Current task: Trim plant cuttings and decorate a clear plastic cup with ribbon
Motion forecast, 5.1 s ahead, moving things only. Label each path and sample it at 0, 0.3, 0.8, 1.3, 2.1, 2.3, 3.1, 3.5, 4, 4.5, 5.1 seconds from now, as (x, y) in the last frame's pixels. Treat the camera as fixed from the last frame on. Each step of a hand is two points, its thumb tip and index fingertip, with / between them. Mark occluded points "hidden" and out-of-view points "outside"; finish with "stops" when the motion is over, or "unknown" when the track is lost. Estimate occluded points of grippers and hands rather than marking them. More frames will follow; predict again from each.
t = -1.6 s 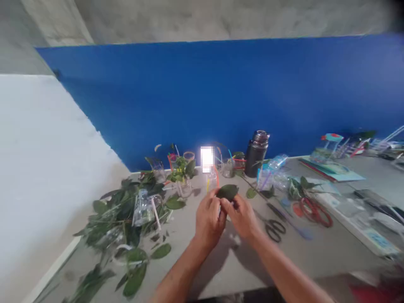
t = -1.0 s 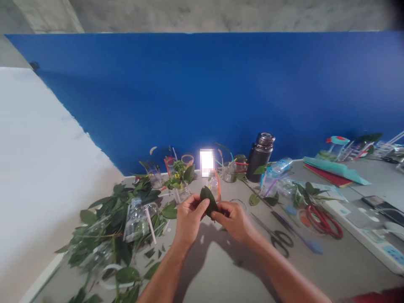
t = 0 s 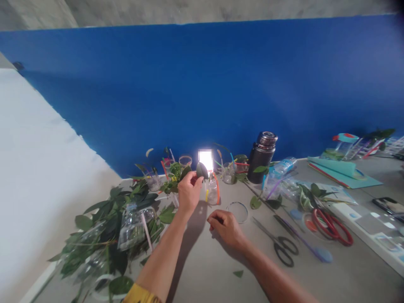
dark green leaf: (202, 171) (202, 171) (202, 171) (203, 173) hidden hidden (208, 213) (196, 217) (198, 170) stops
left hand: (202, 177)/(200, 180) (201, 177)/(201, 179) (202, 178)/(202, 180) (203, 180)/(203, 180) (197, 208)/(203, 205) (199, 212)/(203, 213) (218, 223)/(214, 229) (211, 226)/(210, 231) (206, 178)/(205, 181) stops
right hand: (211, 221)/(210, 227) (211, 221)/(210, 227) (211, 221)/(210, 228) (211, 222)/(210, 229) (211, 223)/(210, 230) (212, 223)/(211, 231) (226, 239)/(219, 245) (223, 236)/(216, 244) (222, 200)/(225, 190) (217, 200)/(222, 184) (219, 199)/(221, 186)

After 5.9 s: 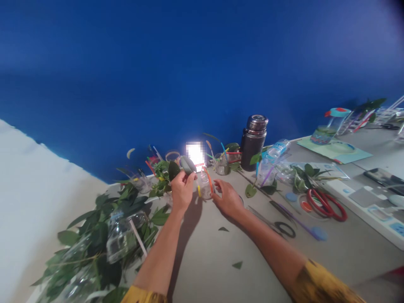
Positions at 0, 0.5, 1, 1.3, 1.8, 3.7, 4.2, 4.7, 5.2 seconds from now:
left hand: (194, 173)/(196, 177) (195, 173)/(195, 176) (195, 174)/(195, 177) (194, 174)/(195, 176) (195, 174)/(195, 177) outside (147, 252)/(160, 241) (155, 224)/(163, 220) (153, 218)/(161, 211)
right hand: (213, 194)/(213, 182) (208, 194)/(212, 178) (205, 193)/(212, 169) (200, 192)/(208, 166) (200, 191)/(208, 167) unknown

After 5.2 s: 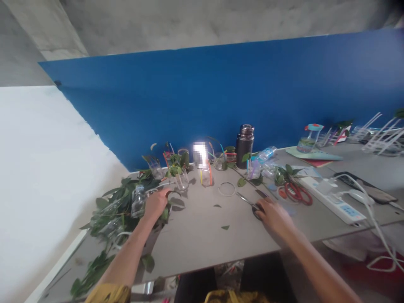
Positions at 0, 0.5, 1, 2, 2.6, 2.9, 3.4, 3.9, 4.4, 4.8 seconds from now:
green leaf with pale underside: hidden hidden (160, 180) (126, 196) (112, 200) (135, 195) (184, 188) (188, 182) (193, 181) (193, 181)
black-handled scissors: (254, 207) (257, 208) (225, 213) (154, 219) (152, 219) (173, 208) (194, 208) (204, 211) stops
leafy plant cutting: (171, 199) (170, 194) (164, 195) (142, 190) (151, 203) stops
left hand: (165, 194)/(171, 191) (167, 189)/(169, 184) (164, 186)/(162, 187) (134, 196)/(137, 199) (127, 197)/(127, 199) (146, 199)/(146, 201) (188, 192)/(193, 196) (193, 188)/(189, 196) (198, 188)/(196, 194) (197, 187)/(193, 195)
right hand: (259, 210)/(258, 209) (260, 212)/(259, 211) (225, 223)/(225, 218) (149, 216)/(158, 223) (146, 223)/(157, 222) (170, 220)/(177, 214) (198, 209)/(191, 219) (210, 217)/(199, 226) (211, 216)/(204, 226) (205, 219)/(207, 228)

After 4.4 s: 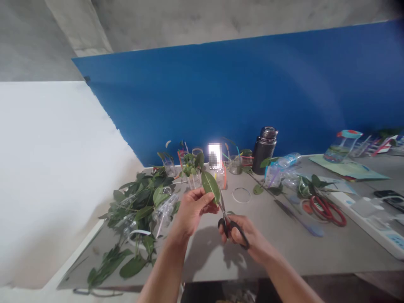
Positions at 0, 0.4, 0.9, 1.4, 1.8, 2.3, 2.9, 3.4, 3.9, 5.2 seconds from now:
green leaf with pale underside: (211, 186) (211, 186) (212, 188) (214, 187) (208, 186) (220, 193) (220, 190) (223, 192) (216, 198) (230, 191)
black-handled scissors: (227, 222) (225, 222) (224, 223) (224, 223) (232, 235) (232, 230) (230, 227) (232, 226) (227, 233) (252, 205)
left hand: (217, 195)/(214, 200) (216, 193)/(210, 202) (218, 196)/(214, 203) (218, 193)/(215, 201) (211, 191)/(207, 202) (222, 201)/(219, 209) (225, 205)/(224, 207) (225, 219)/(225, 221) (210, 187)/(210, 194) (226, 188)/(225, 197)
right hand: (232, 230)/(220, 236) (225, 232)/(223, 239) (223, 233)/(223, 241) (216, 231)/(222, 239) (234, 246)/(227, 252) (236, 242)/(230, 249) (221, 237)/(235, 243) (221, 237)/(236, 242) (220, 249)/(228, 254) (235, 210)/(240, 208)

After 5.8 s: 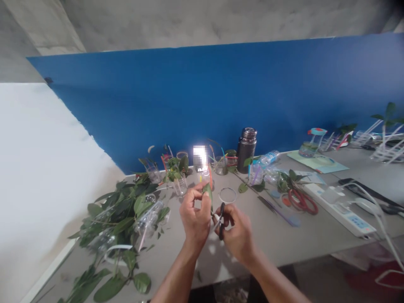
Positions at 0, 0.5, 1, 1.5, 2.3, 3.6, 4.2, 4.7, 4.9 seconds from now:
green leaf with pale underside: (208, 195) (221, 193) (218, 188) (217, 188) (215, 186) (219, 192) (222, 189) (218, 189) (212, 185)
black-handled scissors: (222, 215) (248, 207) (233, 217) (229, 225) (227, 225) (232, 229) (232, 226) (231, 225) (240, 208)
left hand: (209, 192)/(206, 201) (214, 193)/(214, 193) (218, 192)/(217, 200) (219, 192)/(216, 200) (217, 192)/(216, 197) (220, 196)/(219, 202) (227, 205)/(225, 209) (217, 195)/(216, 203) (215, 195)/(215, 204)
right hand: (219, 220)/(218, 217) (232, 208)/(236, 207) (231, 225)/(225, 228) (225, 237)/(226, 244) (215, 235)/(230, 244) (229, 240)/(232, 249) (219, 237)/(234, 243) (219, 234)/(228, 238) (224, 216)/(226, 211)

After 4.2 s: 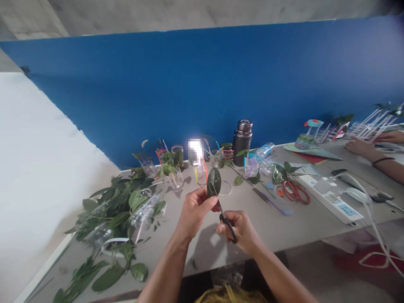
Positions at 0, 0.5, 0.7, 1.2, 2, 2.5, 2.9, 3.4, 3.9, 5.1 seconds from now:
green leaf with pale underside: (214, 183) (211, 182) (205, 178) (199, 189) (189, 159) (191, 160) (192, 161) (193, 161) (193, 161) (193, 169)
black-handled scissors: (224, 218) (224, 218) (233, 201) (220, 196) (206, 190) (206, 192) (205, 192) (205, 192) (205, 193) (205, 196)
left hand: (219, 198)/(217, 202) (210, 188)/(209, 196) (207, 188)/(208, 198) (203, 197)/(204, 199) (190, 164)/(188, 169) (193, 165)/(191, 171) (192, 167)/(191, 172) (194, 168)/(191, 173) (193, 168)/(190, 173) (197, 187)/(193, 190)
right hand: (211, 229)/(226, 234) (212, 226)/(221, 230) (217, 209)/(219, 204) (207, 203)/(210, 203) (203, 197)/(204, 197) (203, 198)/(204, 198) (203, 199)/(204, 198) (203, 199)/(204, 198) (204, 199)/(204, 199) (196, 204)/(203, 201)

